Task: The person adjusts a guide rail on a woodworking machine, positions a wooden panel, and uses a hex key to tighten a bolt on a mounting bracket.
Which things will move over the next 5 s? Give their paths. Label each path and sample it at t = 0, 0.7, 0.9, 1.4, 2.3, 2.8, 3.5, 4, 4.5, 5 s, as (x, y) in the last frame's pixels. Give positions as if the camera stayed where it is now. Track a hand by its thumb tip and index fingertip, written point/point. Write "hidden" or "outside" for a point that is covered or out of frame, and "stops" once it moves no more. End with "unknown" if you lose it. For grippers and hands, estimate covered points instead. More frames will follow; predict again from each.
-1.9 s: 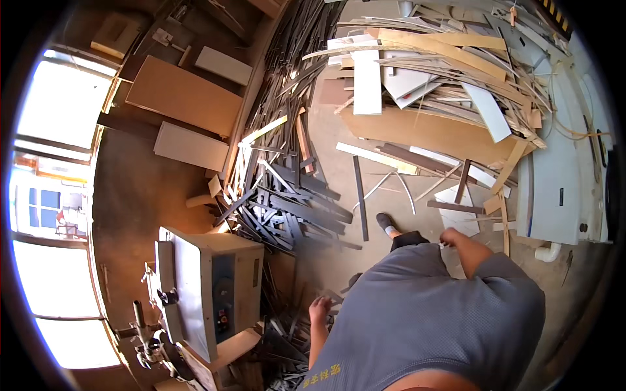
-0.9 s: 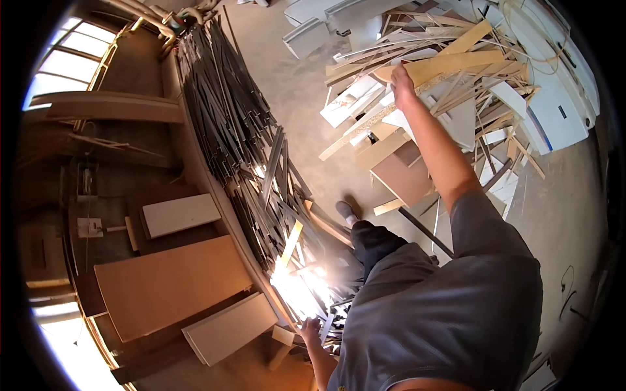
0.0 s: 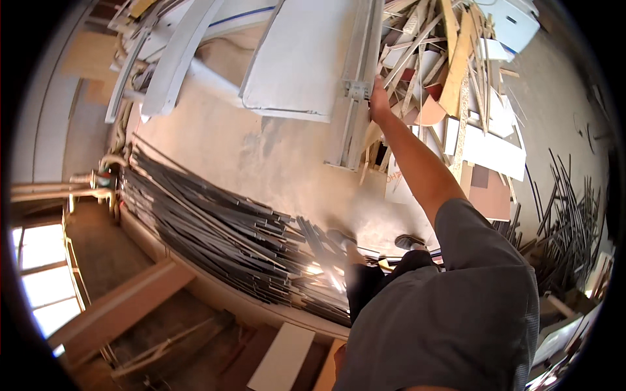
left hand: (347, 338)/(346, 335) (218, 232)/(221, 231) (210, 216)/(214, 212) (218, 113)/(223, 115) outside outside outside outside outside outside
right hand: (376, 75)/(362, 83) (356, 141)/(380, 130) (355, 147)/(379, 135) (348, 155)/(372, 149) (313, 114)/(323, 139) (313, 117)/(320, 142) (310, 120)/(318, 142) (312, 119)/(321, 140) (312, 118)/(320, 139) (313, 112)/(320, 136)

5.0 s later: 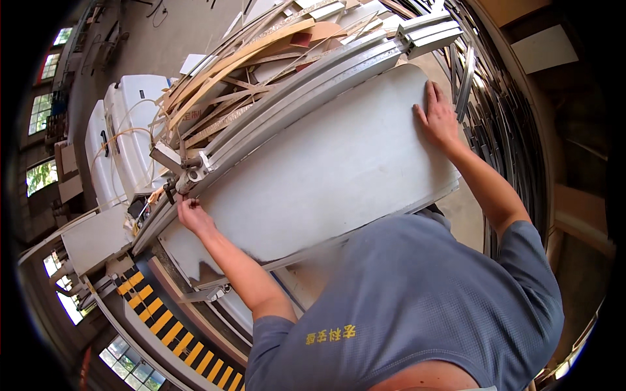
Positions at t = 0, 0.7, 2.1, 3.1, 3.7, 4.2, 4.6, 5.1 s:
metal sliding fence stop with lever handles: (186, 174) (191, 167) (294, 85) (325, 70) (327, 72) (321, 76) stops
left hand: (189, 200)/(183, 191) (173, 175)/(175, 184) (271, 120)/(268, 103) (315, 101)/(291, 77) stops
right hand: (418, 105)/(432, 81) (424, 99)/(432, 77) (417, 102)/(431, 80) (377, 68)/(370, 56) (375, 63)/(370, 56) (372, 64)/(368, 57) (366, 67)/(367, 58) (360, 65)/(362, 60)

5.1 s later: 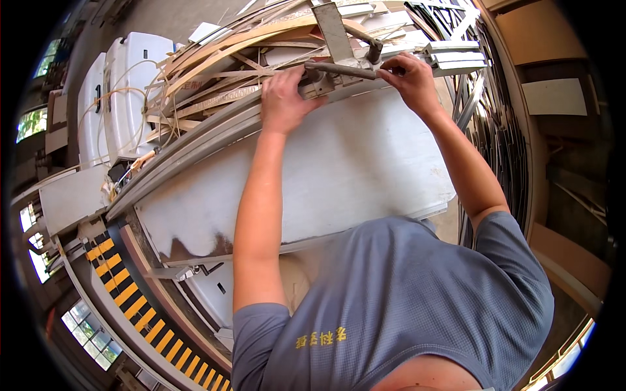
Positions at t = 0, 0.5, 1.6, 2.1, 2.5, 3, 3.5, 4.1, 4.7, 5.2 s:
metal sliding fence stop with lever handles: (341, 71) (342, 71) (353, 67) (407, 57) (407, 58) (401, 60) (396, 58) (388, 57) (385, 56) (396, 59)
left hand: (323, 98)/(305, 71) (324, 99)/(304, 68) (332, 97)/(317, 67) (352, 91)/(342, 47) (307, 108)/(296, 70) (310, 106)/(297, 70) (383, 82)/(372, 53) (358, 77)/(349, 53) (349, 85)/(332, 53) (363, 89)/(343, 54)
right hand: (380, 72)/(384, 67) (381, 71)/(384, 68) (394, 77)/(374, 41) (433, 71)/(422, 39) (434, 72)/(426, 42) (429, 71)/(421, 43) (431, 75)/(424, 40) (404, 88)/(412, 66) (403, 83)/(414, 53) (404, 88)/(411, 56)

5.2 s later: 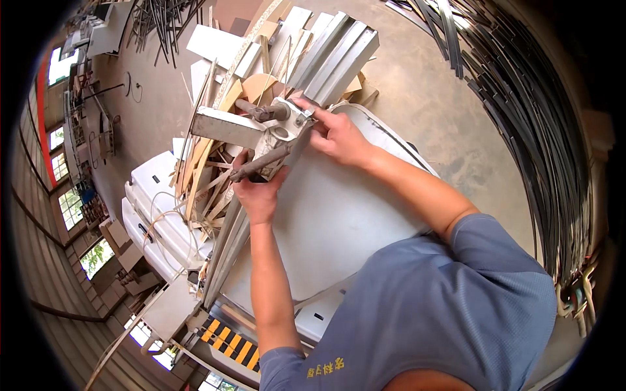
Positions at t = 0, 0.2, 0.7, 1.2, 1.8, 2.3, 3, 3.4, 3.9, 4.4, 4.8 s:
metal sliding fence stop with lever handles: (274, 137) (271, 141) (264, 150) (277, 134) (265, 155) (265, 155) (261, 163) (261, 160) (260, 159) (262, 158) (271, 135)
left hand: (285, 168)/(249, 150) (285, 172)/(248, 155) (262, 211)/(231, 192) (262, 205)/(232, 195) stops
right hand: (318, 136)/(297, 99) (318, 137)/(293, 104) (321, 140)/(288, 118) (317, 111)/(275, 96) (301, 136)/(263, 118) (300, 138)/(266, 118) (307, 133)/(300, 125) (306, 122)/(272, 108) (299, 126)/(263, 120) (303, 124)/(274, 115) (305, 109)/(276, 106)

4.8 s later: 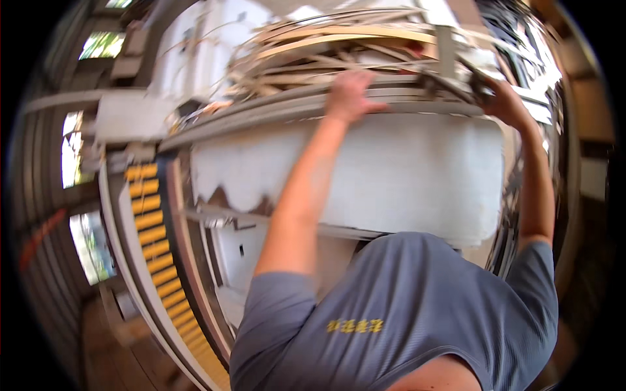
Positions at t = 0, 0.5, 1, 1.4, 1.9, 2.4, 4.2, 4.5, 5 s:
orange air blow gun with hose: (213, 107) (213, 107) hidden hidden hidden hidden hidden hidden (160, 139)
left hand: (389, 106)/(374, 74) (349, 236)/(330, 225) (360, 280)/(355, 272) (321, 280)/(315, 278) (297, 296)/(291, 295) (252, 290)/(243, 290) (228, 261)/(226, 256) (231, 262)/(230, 258) (234, 268)/(233, 264)
right hand: (484, 103)/(474, 82) (479, 123)/(480, 95) (382, 210)/(387, 211) (328, 230)/(330, 230) (239, 231)/(235, 229) (216, 216)/(199, 207) (219, 116)/(218, 100) (256, 74)/(262, 75) (157, 141)/(159, 133)

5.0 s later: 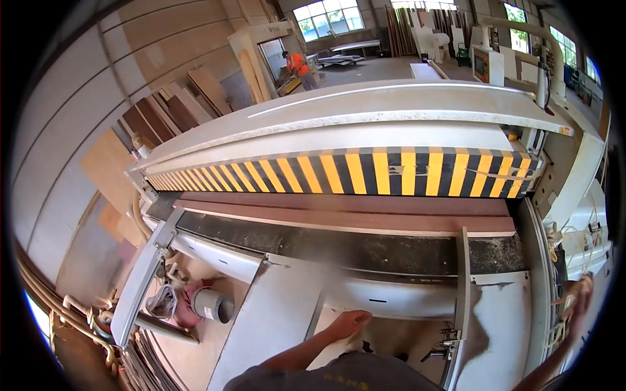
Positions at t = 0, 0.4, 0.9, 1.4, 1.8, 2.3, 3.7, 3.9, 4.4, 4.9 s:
orange air blow gun with hose: (572, 293) (371, 315) (343, 330) (366, 319) (329, 325) (354, 253) (295, 273) (359, 227) (481, 226) (521, 212)
left hand: (365, 320)/(369, 314) (301, 304)/(310, 300) (284, 316)/(292, 313) (295, 309)/(297, 303) (319, 330)/(319, 321) (265, 310)/(253, 299) (255, 309)/(243, 300) stops
right hand: (572, 286)/(572, 274) (367, 319)/(367, 317) (338, 335)/(350, 340) (357, 323)/(365, 325) (330, 331)/(337, 323) (353, 247)/(363, 260) (289, 266)/(302, 275) (354, 222)/(370, 231) (480, 220)/(490, 237) (524, 210)/(531, 216)

